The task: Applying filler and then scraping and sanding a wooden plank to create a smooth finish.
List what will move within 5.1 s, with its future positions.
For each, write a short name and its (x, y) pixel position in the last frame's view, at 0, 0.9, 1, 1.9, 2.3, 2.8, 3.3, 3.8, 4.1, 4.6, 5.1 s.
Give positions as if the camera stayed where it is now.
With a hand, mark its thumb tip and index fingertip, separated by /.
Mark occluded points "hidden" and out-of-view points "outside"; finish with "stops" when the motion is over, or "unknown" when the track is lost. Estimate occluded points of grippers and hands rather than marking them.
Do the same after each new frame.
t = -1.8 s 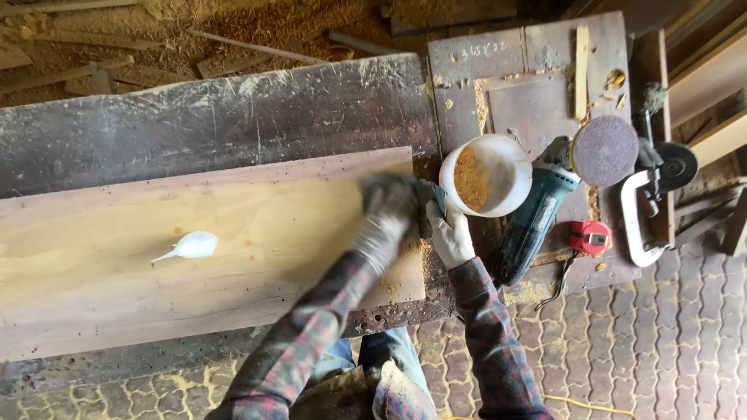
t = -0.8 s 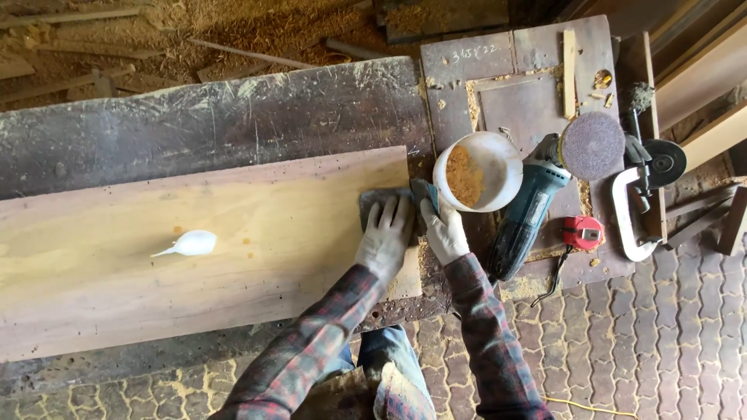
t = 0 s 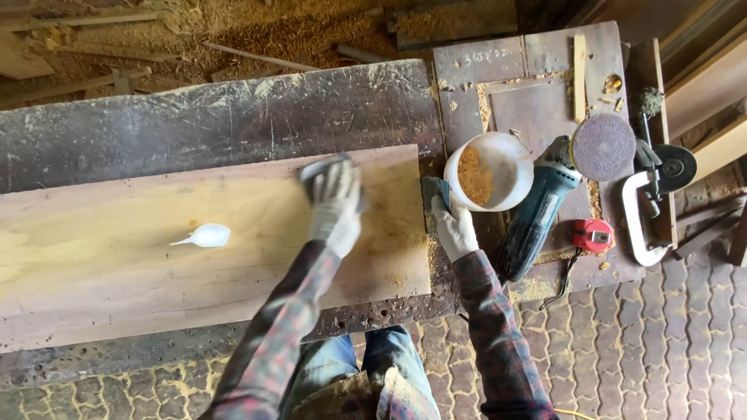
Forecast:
dark grey sanding pad: (330, 181) (387, 226) (364, 253) (390, 219) (370, 187) (387, 181) (388, 238) (391, 250) (398, 255) (401, 267) (391, 243)
metal scraper with teal grip: (434, 198) (436, 200) (434, 202) (434, 205) (433, 205) (435, 205) (436, 203) (438, 244) stops
left hand: (355, 208)/(357, 170) (400, 256)/(410, 219) (390, 277)/(397, 239) (397, 248)/(416, 215) (398, 210)/(393, 170) (405, 211)/(410, 175) (399, 279)/(407, 244) (399, 287)/(412, 245) (410, 296)/(423, 253) (410, 302)/(424, 266) (392, 268)/(399, 239)
right hand: (436, 204)/(434, 195) (437, 202)/(437, 193) (436, 202)/(437, 190) (436, 205)/(433, 195) (435, 207)/(431, 197) (443, 204)/(437, 192) (437, 206)/(434, 197) (439, 248)/(432, 235) (437, 248)/(431, 230) (438, 243)/(429, 236) (438, 245)/(430, 243)

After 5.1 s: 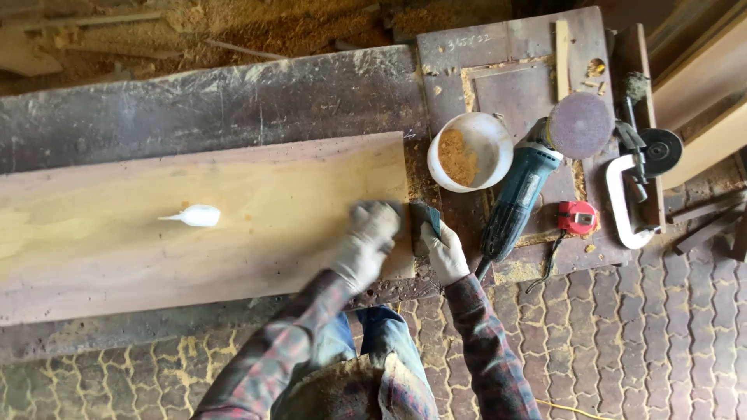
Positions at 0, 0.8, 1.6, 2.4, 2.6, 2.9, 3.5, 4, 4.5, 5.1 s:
dark grey sanding pad: (377, 223) (375, 248) (389, 229) (289, 214) (289, 214) (291, 213) (291, 214) (291, 214) (367, 195) (384, 206)
metal scraper with teal grip: (425, 224) (424, 225) (426, 226) (419, 214) (424, 231) (423, 202) (419, 229) (417, 219) (421, 200) (423, 209)
left hand: (378, 247)/(384, 218) (386, 275)/(399, 241) (396, 257)/(407, 224) (317, 247)/(312, 200) (317, 246)/(312, 198) (316, 246)/(312, 200) (317, 245)/(312, 199) (317, 245)/(312, 198) (385, 227)/(387, 188) (396, 231)/(405, 194)
right hand: (424, 226)/(417, 224) (424, 230)/(419, 225) (425, 229)/(419, 226) (423, 221)/(414, 198) (422, 240)/(421, 220) (423, 207)/(419, 195) (413, 233)/(411, 216) (415, 220)/(413, 205) (419, 202)/(414, 202) (422, 207)/(416, 197)

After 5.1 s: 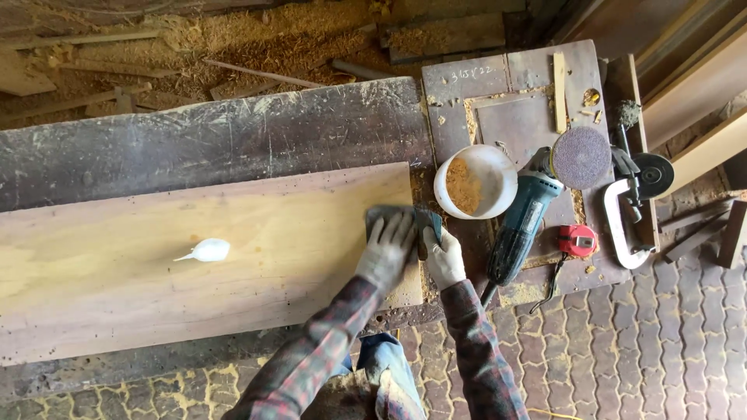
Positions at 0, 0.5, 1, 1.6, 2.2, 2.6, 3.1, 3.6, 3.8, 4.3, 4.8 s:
dark grey sanding pad: (391, 230) (392, 234) (388, 191) (389, 202) (363, 228) (363, 227) (384, 246) (395, 266) (395, 274) (287, 262) (269, 263)
metal scraper with teal grip: (428, 231) (430, 230) (424, 194) (424, 197) (420, 183) (416, 181) (429, 249) (429, 256) (430, 254) (453, 271) (374, 289)
left hand: (403, 254)/(412, 218) (404, 267)/(416, 231) (400, 215)/(408, 184) (402, 232)/(411, 202) (370, 262)/(384, 224) (374, 259)/(386, 220) (393, 294)/(400, 249) (403, 293)/(421, 267) (405, 300)/(425, 272) (313, 284)/(307, 257) (298, 281)/(291, 251)
right hand: (428, 229)/(422, 219) (430, 228)/(423, 223) (424, 193)/(426, 182) (422, 198)/(420, 188) (418, 188)/(417, 182) (414, 182)/(412, 174) (426, 253)/(421, 242) (427, 256)/(422, 247) (429, 253)/(423, 246) (442, 282)/(432, 288) (377, 305)/(355, 281)

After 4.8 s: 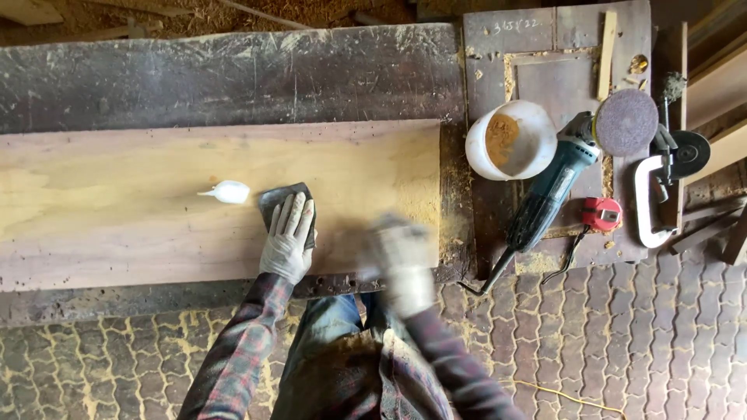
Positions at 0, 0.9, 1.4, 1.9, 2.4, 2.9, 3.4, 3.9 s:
dark grey sanding pad: (286, 212) (409, 224) (412, 230) (360, 206) (406, 212) (412, 182) (413, 169) (370, 206)
metal scraper with teal grip: (391, 247) (450, 233) (452, 233) (469, 218) (452, 208) (451, 191) stops
left hand: (314, 234)/(310, 202) (423, 259)/(435, 222) (426, 266)/(436, 231) (371, 240)/(385, 210) (413, 236)/(430, 211) (422, 209)/(433, 180) (419, 196)/(438, 161) (365, 237)/(386, 207)
right hand: (392, 263)/(372, 237) (449, 232)/(441, 227) (450, 231)/(444, 223) (466, 223)/(456, 219) (451, 205)/(444, 204) (448, 191)/(443, 185) stops

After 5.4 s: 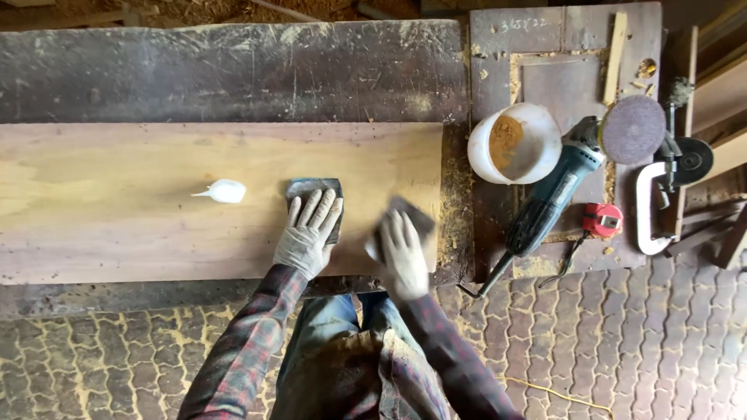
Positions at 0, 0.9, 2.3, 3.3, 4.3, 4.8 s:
metal scraper with teal grip: (402, 229) (435, 231) (424, 214) (388, 198) (432, 228) (434, 240)
right hand: (388, 257)/(388, 217) (417, 259)/(421, 220) (404, 223)/(410, 194) (379, 221)/(376, 184) (411, 245)/(426, 213) (413, 257)/(428, 222)

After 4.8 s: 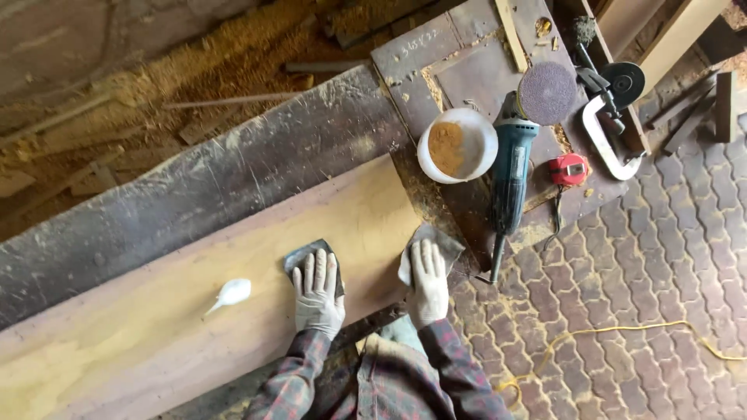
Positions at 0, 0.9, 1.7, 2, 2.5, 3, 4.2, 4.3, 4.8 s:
dark grey sanding pad: (313, 267) (365, 225) (400, 169) (387, 176) (332, 204) (389, 176) (401, 188) (403, 191) (429, 213)
metal scraper with teal grip: (430, 253) (439, 218) (423, 296) (408, 299) (447, 280) (446, 275) (441, 269) (435, 260) (434, 240)
left hand: (343, 286)/(331, 252) (386, 257)/(382, 226) (409, 187)/(413, 167) (393, 204)/(395, 171) (321, 208)/(328, 201) (385, 174)/(372, 161) (388, 185)/(398, 176) (390, 189)/(404, 179) (414, 207)/(427, 206)
right hand: (418, 275)/(416, 240) (440, 219)/(435, 224) (437, 292)/(435, 275) (425, 295)/(430, 273) (462, 275)/(456, 272) (458, 289)/(455, 273) (457, 272)/(458, 266) (450, 263)/(453, 257) (443, 241)/(445, 234)

